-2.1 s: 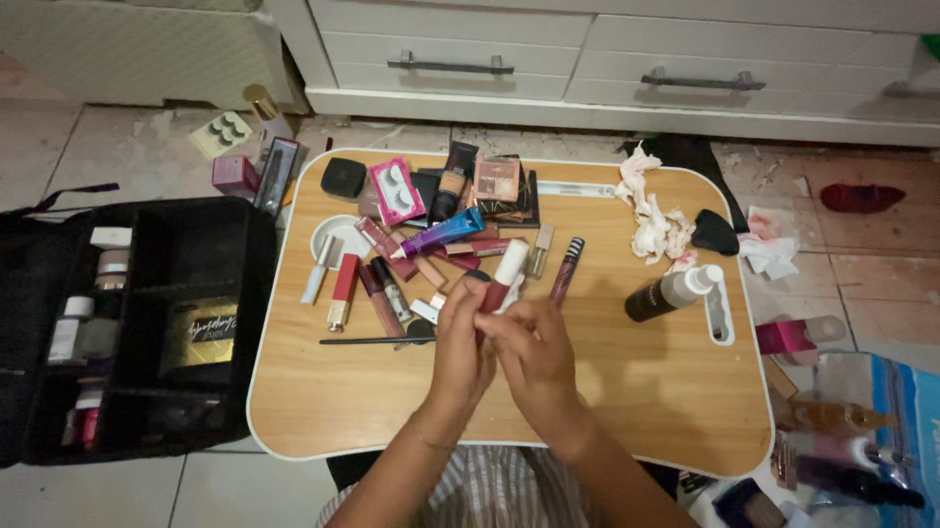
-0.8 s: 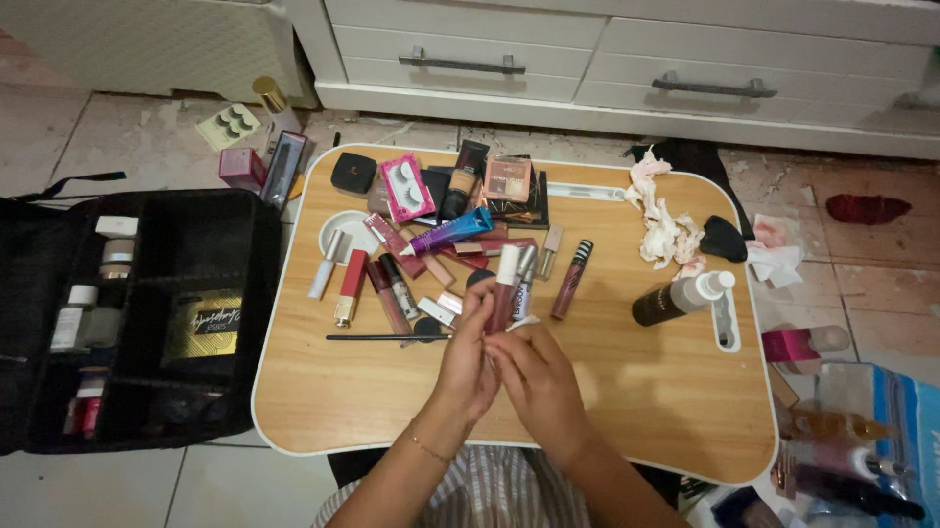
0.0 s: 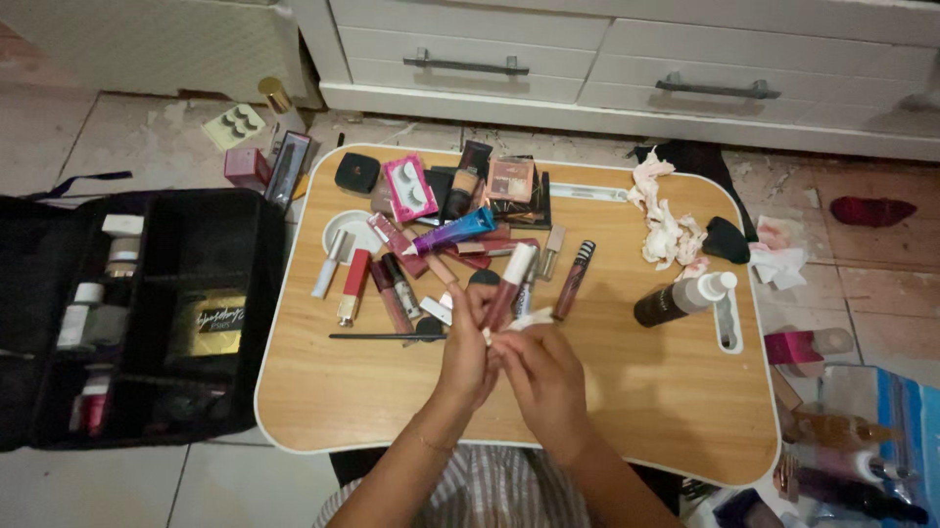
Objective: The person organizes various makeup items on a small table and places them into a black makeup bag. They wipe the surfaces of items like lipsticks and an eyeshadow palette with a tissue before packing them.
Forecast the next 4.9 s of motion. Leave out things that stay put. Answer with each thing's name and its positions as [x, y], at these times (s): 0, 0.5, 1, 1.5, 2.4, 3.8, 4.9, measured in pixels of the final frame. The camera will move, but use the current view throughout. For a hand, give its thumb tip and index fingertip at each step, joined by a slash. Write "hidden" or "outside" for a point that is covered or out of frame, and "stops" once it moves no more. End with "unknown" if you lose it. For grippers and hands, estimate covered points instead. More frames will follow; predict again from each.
maroon lip cream tube with white cap: [507, 287] [514, 295] [515, 303] [515, 304] [515, 304] [501, 303] [493, 296]
small crumpled white tissue: [529, 320] [526, 305] [495, 335] [495, 329] [520, 304] [493, 317] [481, 335]
left hand: [451, 286]/[499, 299] [488, 296]/[502, 323] [479, 298]/[510, 311] [477, 290]/[503, 322] [466, 302]/[519, 318] [484, 300]/[511, 318] [472, 300]/[492, 310]
right hand: [504, 345]/[505, 332] [509, 345]/[508, 328] [504, 342]/[504, 330] [507, 339]/[509, 329] [524, 317]/[529, 309] [507, 329]/[515, 315] [487, 346]/[489, 335]

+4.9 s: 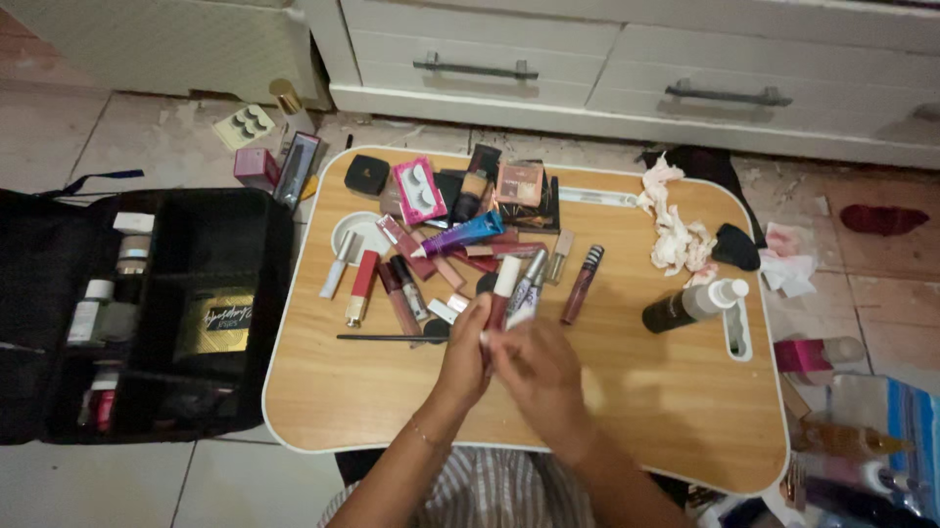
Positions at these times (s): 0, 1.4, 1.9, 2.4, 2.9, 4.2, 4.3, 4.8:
maroon lip cream tube with white cap: [499, 299] [512, 303] [449, 281] [467, 285] stops
small crumpled white tissue: [488, 337] [515, 330] [552, 297] [543, 300] [535, 283] [194, 356] stops
slim pink lip gloss tube: hidden hidden hidden hidden hidden [263, 401] [263, 401] [248, 413]
left hand: [479, 303]/[498, 312] [496, 320]/[499, 343] [454, 300]/[434, 293] [456, 307]/[444, 291] [357, 282]/[359, 260] [231, 401]/[216, 400] [222, 401]/[220, 399] [215, 386]/[201, 388]
right hand: [493, 348]/[496, 337] [527, 309]/[529, 299] [572, 294]/[570, 287] [562, 297]/[560, 291] [555, 289]/[548, 280] [188, 358]/[180, 345] stops

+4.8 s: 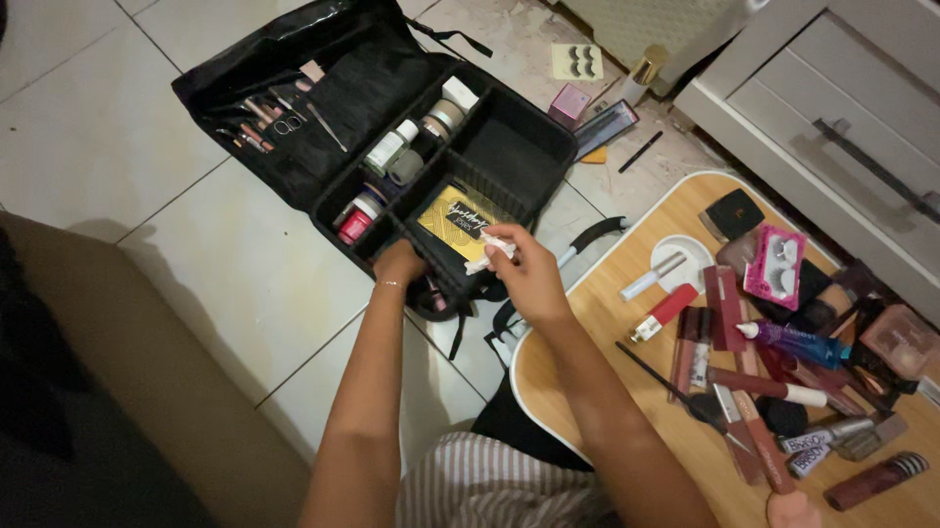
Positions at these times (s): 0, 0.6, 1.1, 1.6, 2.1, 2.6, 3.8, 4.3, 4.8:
small crumpled white tissue: [492, 252] [523, 236] [704, 332] [890, 491] outside outside hidden hidden [575, 251]
slim pink lip gloss tube: [436, 298] [444, 236] [659, 322] [841, 445] outside outside hidden hidden hidden
left hand: [431, 260]/[416, 251] [413, 248]/[405, 250] [631, 330]/[639, 303] [827, 457]/[826, 451] outside/[907, 526] outside outside outside [433, 223]/[433, 231]
right hand: [488, 250]/[486, 233] [530, 235]/[528, 218] [714, 311]/[692, 300] [937, 451]/[900, 448] outside outside outside outside [559, 244]/[556, 258]

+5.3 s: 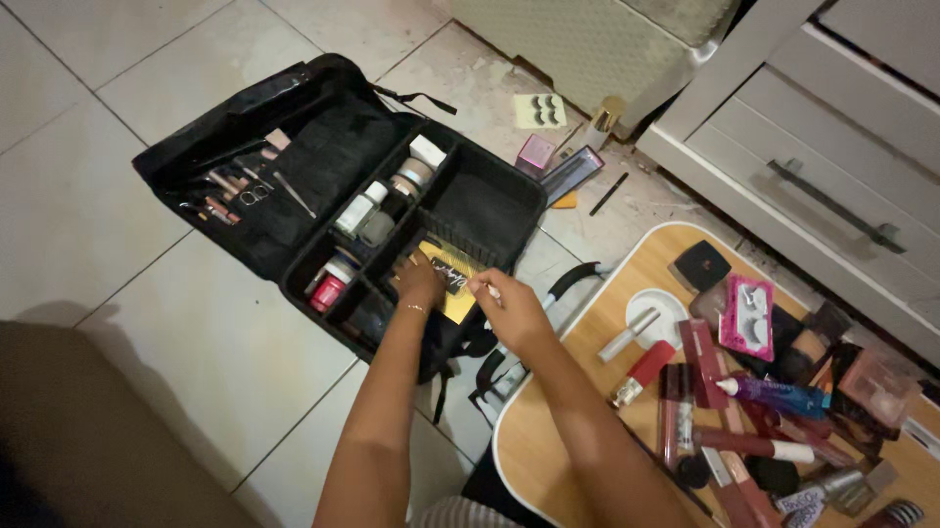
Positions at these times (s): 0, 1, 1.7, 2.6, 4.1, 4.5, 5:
small crumpled white tissue: [492, 292] [539, 299] hidden hidden [613, 330] [891, 479] outside
gold Salsa Rhapsody eyeshadow palette: [445, 280] [437, 229] [481, 262] [482, 266] [563, 219] [795, 294] outside
black lip crayon with reddish end: hidden hidden hidden hidden [421, 304] [704, 369] outside
left hand: [442, 273]/[413, 247] [385, 213]/[386, 215] [380, 326]/[373, 322] [371, 330]/[362, 318] [387, 305]/[391, 292] [593, 316]/[592, 305] [868, 514]/[875, 499]
right hand: [472, 285]/[476, 282] [529, 260]/[515, 253] [544, 271]/[524, 279] [546, 276]/[530, 286] [628, 266]/[606, 261] [907, 395]/[866, 363] outside

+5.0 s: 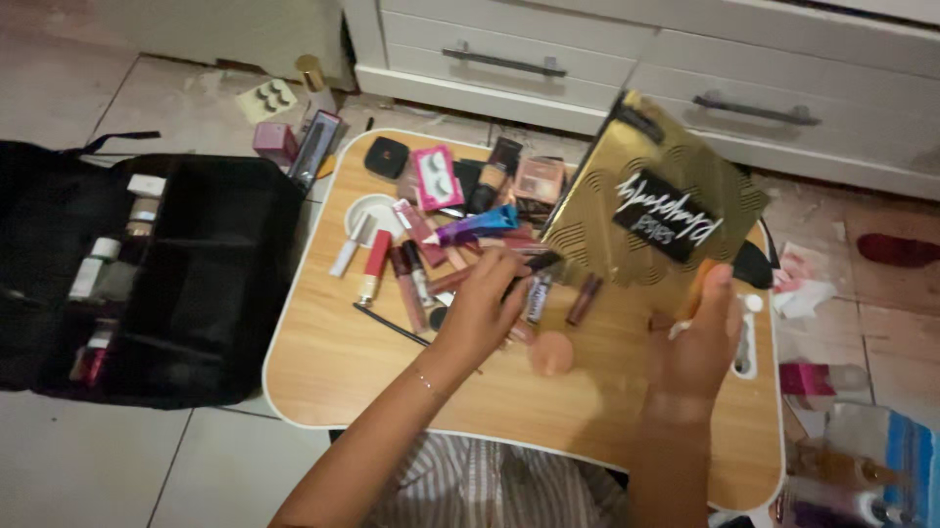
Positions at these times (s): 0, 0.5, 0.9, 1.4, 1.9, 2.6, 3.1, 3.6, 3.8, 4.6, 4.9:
small crumpled white tissue: [680, 329] [631, 337] [602, 342] [628, 367] [628, 367] [628, 367] [628, 367] [628, 367] [628, 367] [572, 257] [487, 293]
gold Salsa Rhapsody eyeshadow palette: [656, 210] [563, 255] [517, 274] [511, 260] [553, 241] [577, 255] [555, 243] [523, 237] [522, 240] [515, 274] [523, 275]
black lip crayon with reddish end: [538, 263] [555, 305] [570, 341] [570, 341] [570, 341] [570, 341] [570, 341] [570, 341] [570, 341] hidden hidden
dark spray bottle with white nozzle: [700, 320] [700, 320] [700, 320] [703, 322] [699, 356] [636, 282] [693, 315] [728, 320] [737, 322] stops
left hand: [525, 288]/[523, 274] [490, 271]/[490, 241] [476, 265]/[478, 236] [423, 245]/[455, 229] [477, 242]/[498, 223] [500, 252]/[536, 232] [468, 242]/[504, 226] [432, 233]/[467, 213] [432, 236]/[463, 213] [438, 268]/[448, 242] [425, 270]/[446, 245]
right hand: [717, 277]/[701, 255] [637, 296]/[612, 293] [612, 308]/[590, 295] [684, 306]/[752, 286] [668, 330]/[745, 279] [607, 263]/[625, 216] [656, 306]/[695, 265] [689, 313]/[794, 292] [694, 352]/[727, 346] [548, 270]/[536, 242] [510, 324]/[488, 294]

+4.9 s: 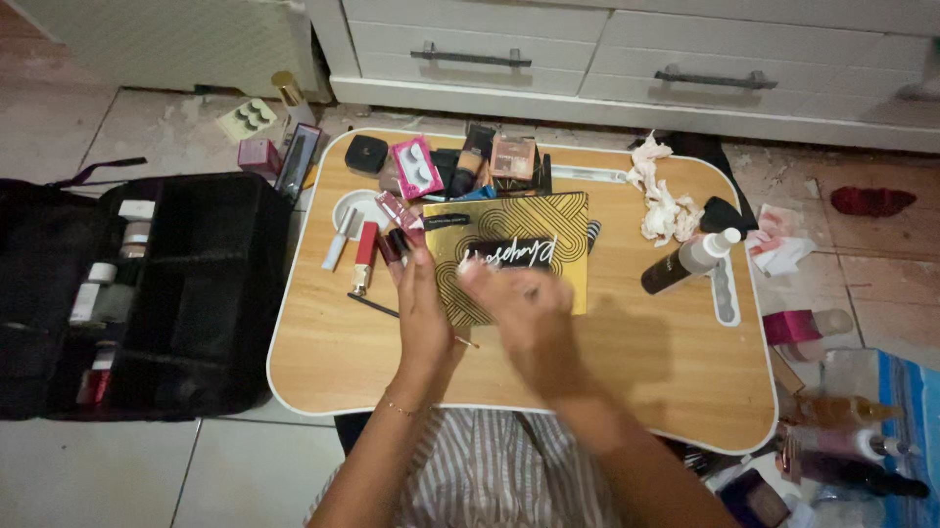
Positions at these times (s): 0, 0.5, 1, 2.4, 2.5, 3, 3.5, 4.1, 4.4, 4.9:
small crumpled white tissue: [470, 268] [494, 258] [490, 228] [530, 217] [461, 256] [459, 296] [511, 273] [527, 230] [494, 266] [492, 216]
gold Salsa Rhapsody eyeshadow palette: [507, 257] [502, 268] [532, 290] [516, 280] [534, 275] [494, 252] [466, 245] [476, 251] [481, 257] [508, 270]
left hand: [412, 258]/[431, 235] [415, 264]/[432, 241] [442, 273]/[475, 260] [445, 280]/[475, 280] [450, 278]/[481, 274] [418, 253]/[439, 264] [387, 259]/[414, 242] [398, 261]/[424, 261] [405, 269]/[425, 249] [433, 270]/[437, 246]
right hand: [497, 301]/[473, 272] [528, 282]/[513, 267] [509, 267]/[497, 247] [538, 253]/[529, 235] [493, 277]/[480, 260] [490, 305]/[477, 286] [519, 294]/[514, 275] [544, 263]/[536, 242] [513, 280]/[503, 260] [497, 247]/[492, 233]

